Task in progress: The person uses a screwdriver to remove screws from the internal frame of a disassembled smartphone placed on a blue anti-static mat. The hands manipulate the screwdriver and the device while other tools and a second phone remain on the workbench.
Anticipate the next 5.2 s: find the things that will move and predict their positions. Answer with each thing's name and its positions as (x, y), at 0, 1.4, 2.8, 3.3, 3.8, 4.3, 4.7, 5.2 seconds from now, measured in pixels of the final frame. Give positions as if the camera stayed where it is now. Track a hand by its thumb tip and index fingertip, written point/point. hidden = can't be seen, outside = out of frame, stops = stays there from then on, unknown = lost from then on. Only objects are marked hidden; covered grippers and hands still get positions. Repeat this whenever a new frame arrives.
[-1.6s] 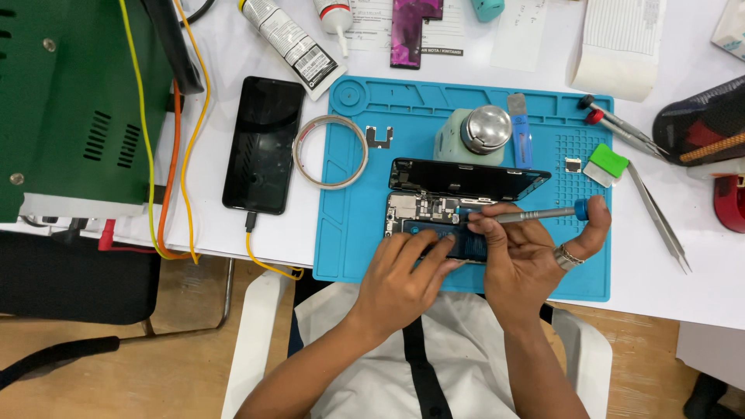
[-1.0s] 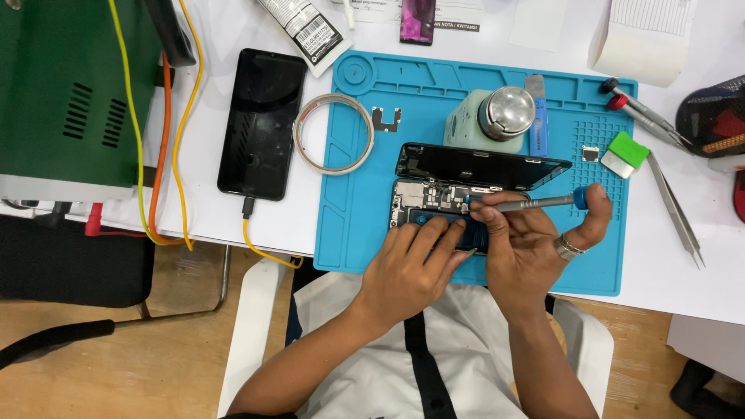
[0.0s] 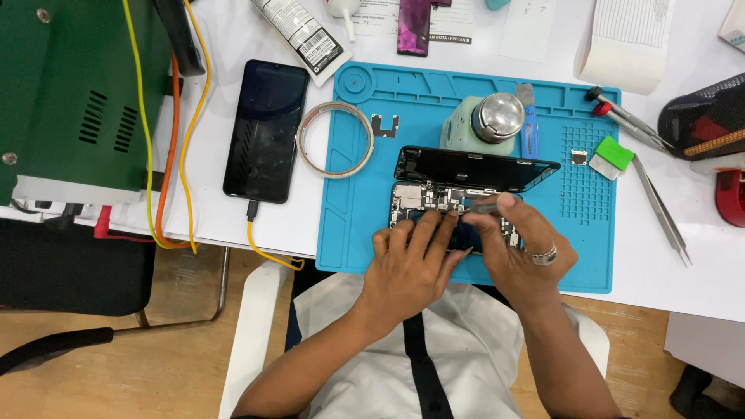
silver screwdriver with blue cap: (483, 207) (484, 211) (487, 201) (484, 203) (645, 159) (585, 148) (609, 301) (566, 342)
small square metal cover plate: (579, 157) (579, 157) (579, 157) (579, 157) (579, 157) (570, 208) (560, 263) (524, 289)
left hand: (462, 251)/(454, 214) (465, 254)/(453, 217) (465, 254)/(458, 215) (464, 253)/(460, 217) (474, 256)/(468, 217) (466, 256)/(458, 218) (482, 270)/(484, 254) (518, 282)/(518, 287)
right hand: (469, 214)/(499, 193) (465, 212)/(495, 196) (473, 208)/(501, 188) (474, 211)/(491, 199) (653, 162)/(638, 154) (581, 166)/(584, 149) (570, 248)/(576, 258) (528, 291)/(536, 297)

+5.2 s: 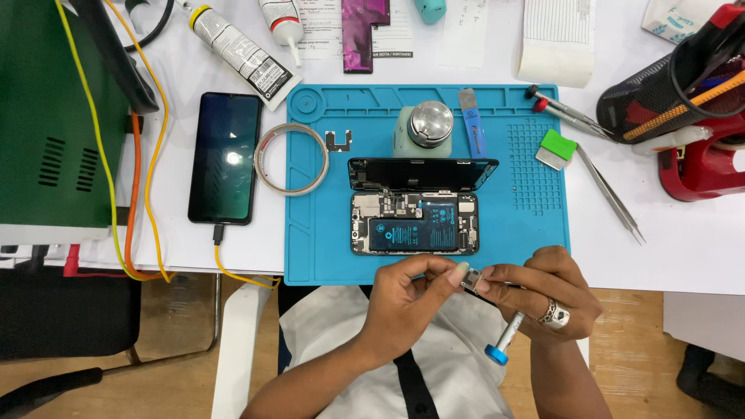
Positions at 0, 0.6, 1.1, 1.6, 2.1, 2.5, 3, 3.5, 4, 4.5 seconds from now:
silver screwdriver with blue cap: (512, 326) (495, 286) (493, 218) (495, 216) (494, 218) (492, 218) (486, 221) (477, 222) (479, 222) (619, 225)
small square metal cover plate: (470, 279) (459, 303) hidden hidden hidden hidden hidden hidden hidden hidden
left hand: (464, 273)/(467, 279) (458, 303)/(460, 311) (455, 249)/(454, 234) (451, 250)/(459, 231) (457, 250)/(460, 228) (456, 249)/(463, 226) (451, 253)/(461, 234) (455, 250)/(455, 235) (455, 251)/(463, 229) (454, 253)/(467, 227)
right hand: (475, 281)/(483, 286) (470, 308)/(463, 296) (486, 223)/(485, 206) (492, 220)/(492, 206) (491, 222)/(491, 211) (490, 221)/(491, 210) (485, 222)/(484, 213) (478, 223)/(476, 211) (481, 224)/(479, 210) (603, 220)/(606, 222)

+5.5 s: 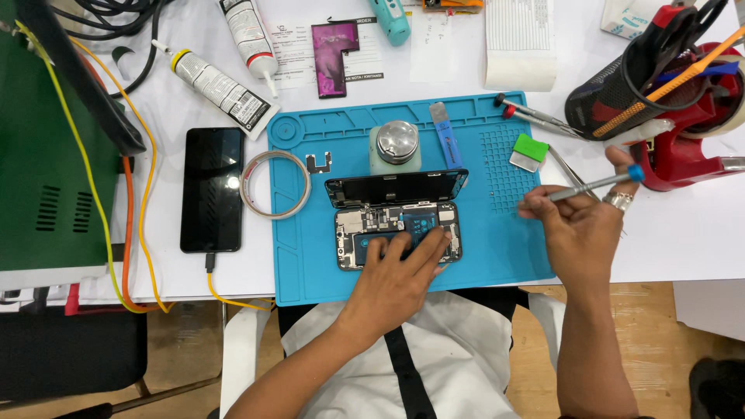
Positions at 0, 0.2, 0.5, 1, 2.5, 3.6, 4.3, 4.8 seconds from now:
silver screwdriver with blue cap: (580, 189) (564, 169) (563, 143) (549, 162) (583, 163) (585, 159) (572, 177) (574, 181)
right hand: (529, 196)/(556, 180) (534, 172)/(575, 150) (518, 152)/(517, 152) (511, 171)/(505, 171) (533, 178)/(548, 147) (544, 179)/(553, 144) (526, 189)/(550, 156) (527, 194)/(553, 161)

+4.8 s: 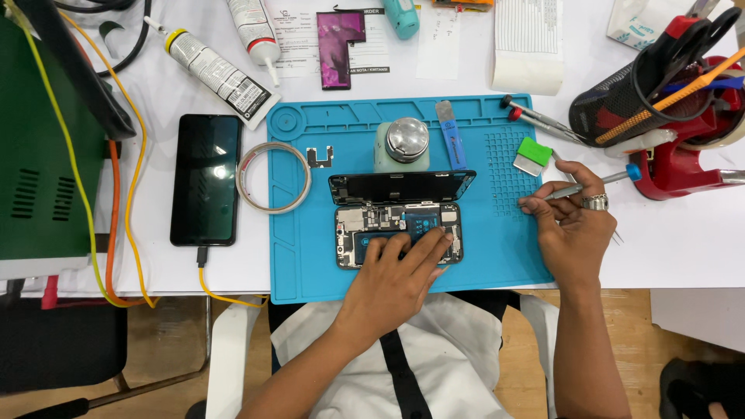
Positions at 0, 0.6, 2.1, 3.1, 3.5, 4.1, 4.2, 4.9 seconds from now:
silver screwdriver with blue cap: (579, 187) (571, 198) (514, 209) (513, 212) (514, 208) (514, 210) (514, 211) (476, 220)
left hand: (440, 269)/(447, 235) (438, 268)/(447, 234) (434, 261)/(444, 236) (422, 259)/(451, 237) (425, 258)/(449, 236) (433, 258)/(447, 237) (432, 257)/(446, 236) (424, 260)/(448, 237)
right hand: (531, 198)/(559, 166) (533, 198)/(530, 200) (494, 207)/(589, 185) (483, 214)/(566, 188) (485, 208)/(564, 181) (479, 213)/(553, 182) (479, 214)/(551, 184) (472, 223)/(486, 195)

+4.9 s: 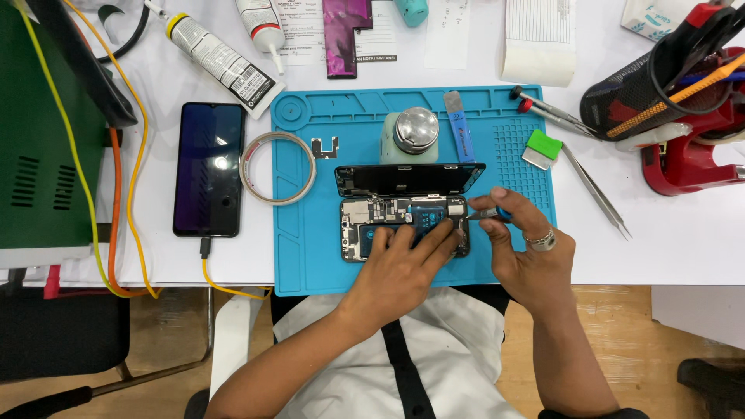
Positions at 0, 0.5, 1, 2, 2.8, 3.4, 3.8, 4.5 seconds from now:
silver screwdriver with blue cap: (485, 214) (485, 215) (488, 212) (568, 119) (571, 137) (535, 218) (526, 221) (524, 223)
left hand: (431, 254)/(456, 231) (436, 254)/(456, 231) (444, 254)/(453, 233) stops
right hand: (482, 217)/(497, 188) (479, 217)/(493, 192) (484, 213)/(500, 193) (525, 131)/(579, 98) (521, 151)/(557, 132) (486, 221)/(503, 214) (482, 224)/(488, 222) (483, 227)/(486, 228)

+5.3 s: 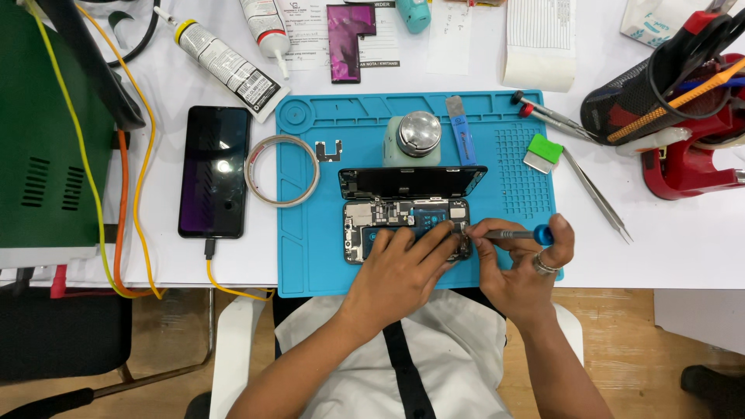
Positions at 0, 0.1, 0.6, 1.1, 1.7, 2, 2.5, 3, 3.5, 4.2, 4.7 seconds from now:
silver screwdriver with blue cap: (510, 235) (503, 232) (485, 226) (489, 231) (488, 231) (578, 161) (563, 118) (562, 118) (564, 128) (572, 126) (561, 135)
right hand: (479, 236)/(553, 211) (476, 236)/(538, 211) (477, 233)/(494, 203) (479, 234)/(502, 205) (483, 235)/(509, 214) (516, 179)/(560, 150) (522, 140)/(534, 130) (517, 138)/(521, 128) (525, 155)/(569, 107) (533, 151)/(562, 101) (528, 159)/(583, 101)

